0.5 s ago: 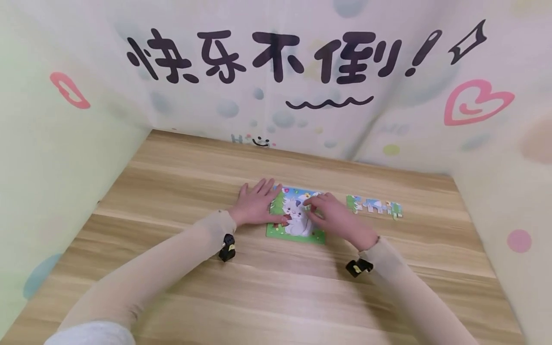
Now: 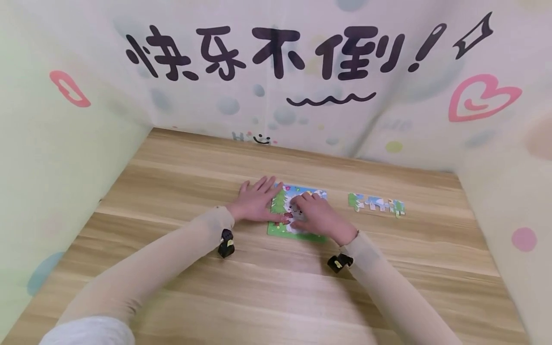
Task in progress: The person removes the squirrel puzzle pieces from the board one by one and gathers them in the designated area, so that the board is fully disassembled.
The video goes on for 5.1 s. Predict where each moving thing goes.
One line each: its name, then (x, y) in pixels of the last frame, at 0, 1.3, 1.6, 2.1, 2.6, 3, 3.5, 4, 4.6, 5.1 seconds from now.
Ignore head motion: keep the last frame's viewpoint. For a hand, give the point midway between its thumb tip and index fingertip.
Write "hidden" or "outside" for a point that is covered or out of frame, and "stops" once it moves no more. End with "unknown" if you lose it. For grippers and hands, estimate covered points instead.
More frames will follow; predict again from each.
puzzle piece with green tree and squirrel cheek: (281, 208) (282, 207) (282, 206) (282, 206) (283, 207) (282, 207) (281, 206) (282, 206) (341, 219) (361, 224)
right hand: (290, 215) (289, 213) (288, 213) (288, 211) (284, 211) (282, 211) (284, 213) (290, 212) (342, 223) (362, 227)

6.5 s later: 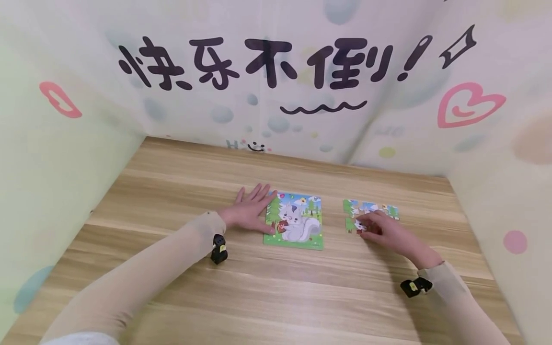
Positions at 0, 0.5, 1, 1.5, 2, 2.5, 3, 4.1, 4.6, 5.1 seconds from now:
right hand: (358, 228) (357, 228) (356, 226) (342, 220) (313, 218) (299, 215) (293, 218) stops

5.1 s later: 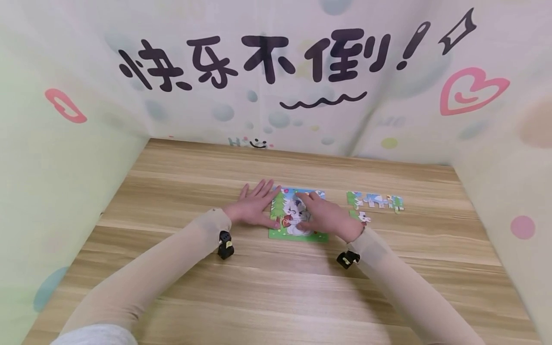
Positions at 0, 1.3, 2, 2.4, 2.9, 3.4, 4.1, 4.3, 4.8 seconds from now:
puzzle piece with white squirrel body: (299, 211) (299, 211) (306, 212) (322, 223) (351, 226) (382, 225) (380, 221) (380, 221) (379, 216)
right hand: (296, 210) (298, 212) (311, 215) (326, 222) (354, 226) (383, 225) (383, 222) stops

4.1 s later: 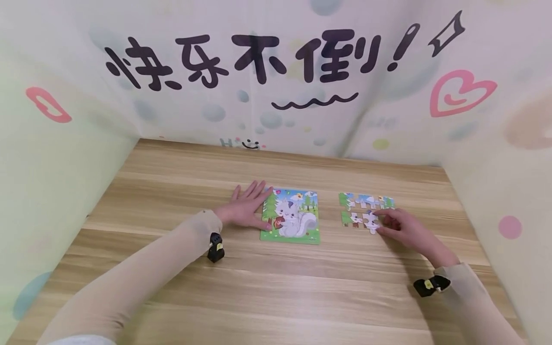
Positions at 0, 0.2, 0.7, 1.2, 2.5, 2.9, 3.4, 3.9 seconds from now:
right hand: (374, 222) (374, 222) (376, 218) (343, 216) (303, 218) stops

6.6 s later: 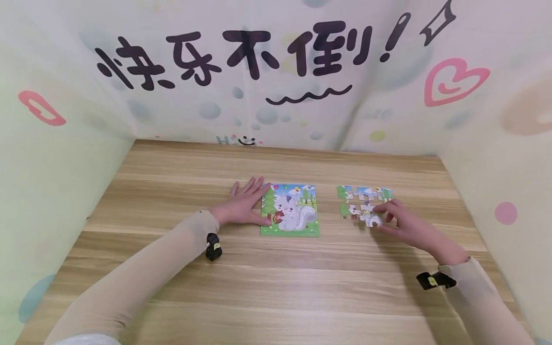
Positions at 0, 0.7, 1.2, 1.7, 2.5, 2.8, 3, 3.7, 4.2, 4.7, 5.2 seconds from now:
puzzle piece with white squirrel tail: (371, 219) (393, 216) (390, 217) stops
right hand: (373, 221) (395, 219) (393, 217) (392, 215) (384, 211) (365, 210) (348, 212) (299, 216) (277, 224) stops

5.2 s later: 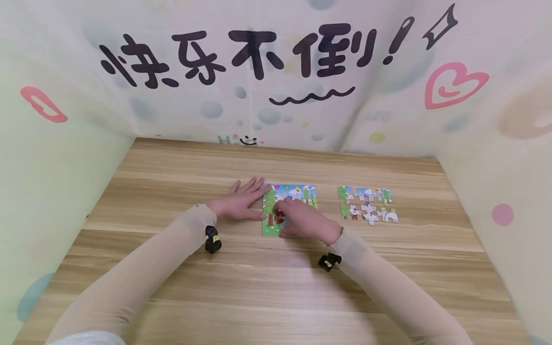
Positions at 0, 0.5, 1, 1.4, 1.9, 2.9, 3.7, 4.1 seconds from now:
puzzle corner piece with trunk and acorn: (274, 223) (274, 224) (274, 224) (274, 224) (274, 223) (276, 223) (331, 231) (353, 238)
right hand: (276, 224) (275, 224) (275, 224) (274, 223) (273, 223) (277, 224) (331, 231) (352, 239)

